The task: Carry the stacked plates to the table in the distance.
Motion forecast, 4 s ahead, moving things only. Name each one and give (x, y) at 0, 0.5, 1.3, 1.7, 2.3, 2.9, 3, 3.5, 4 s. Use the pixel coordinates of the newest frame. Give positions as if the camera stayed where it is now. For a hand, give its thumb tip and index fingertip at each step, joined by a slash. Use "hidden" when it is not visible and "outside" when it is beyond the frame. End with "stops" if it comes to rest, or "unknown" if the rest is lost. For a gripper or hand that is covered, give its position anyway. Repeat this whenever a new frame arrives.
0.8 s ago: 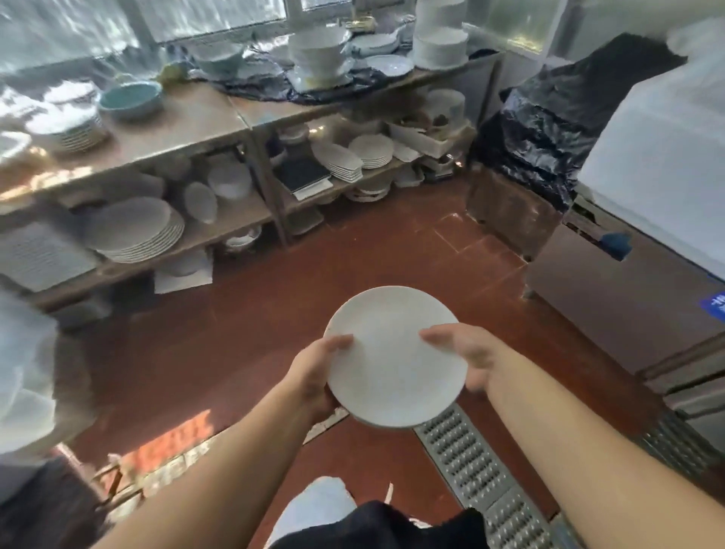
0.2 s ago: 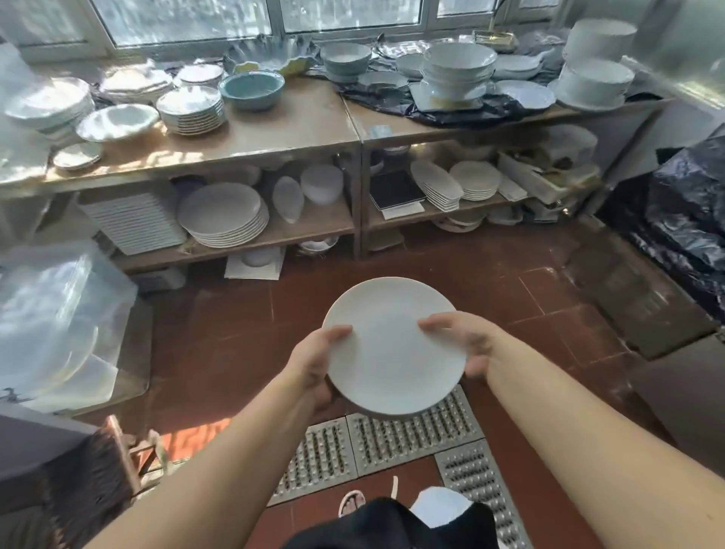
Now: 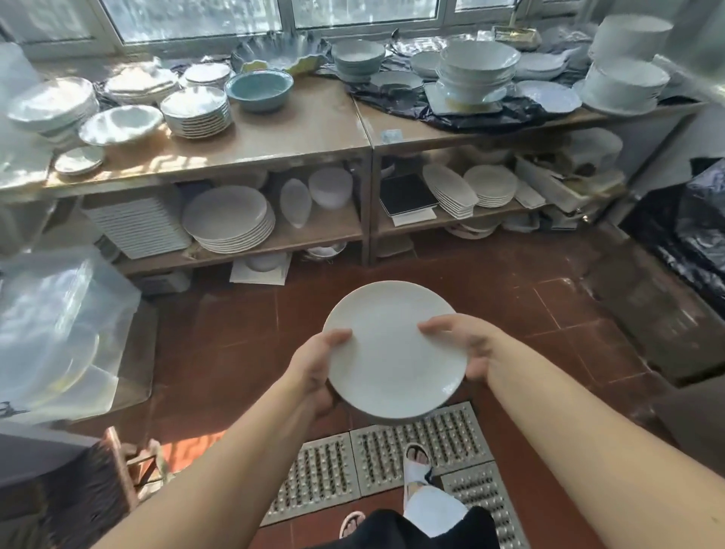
stack of round white plates: (395, 350) (393, 236) (346, 137) (352, 111) (334, 102) (322, 111) stops
left hand: (351, 337)/(359, 340) (356, 226)/(363, 235) (319, 124)/(323, 136) (329, 98)/(333, 108) (314, 93)/(318, 103) (305, 104)/(307, 113) stops
right hand: (420, 331)/(411, 335) (407, 218)/(402, 226) (358, 123)/(354, 132) (362, 101)/(359, 111) (342, 93)/(342, 104) (330, 104)/(332, 112) stops

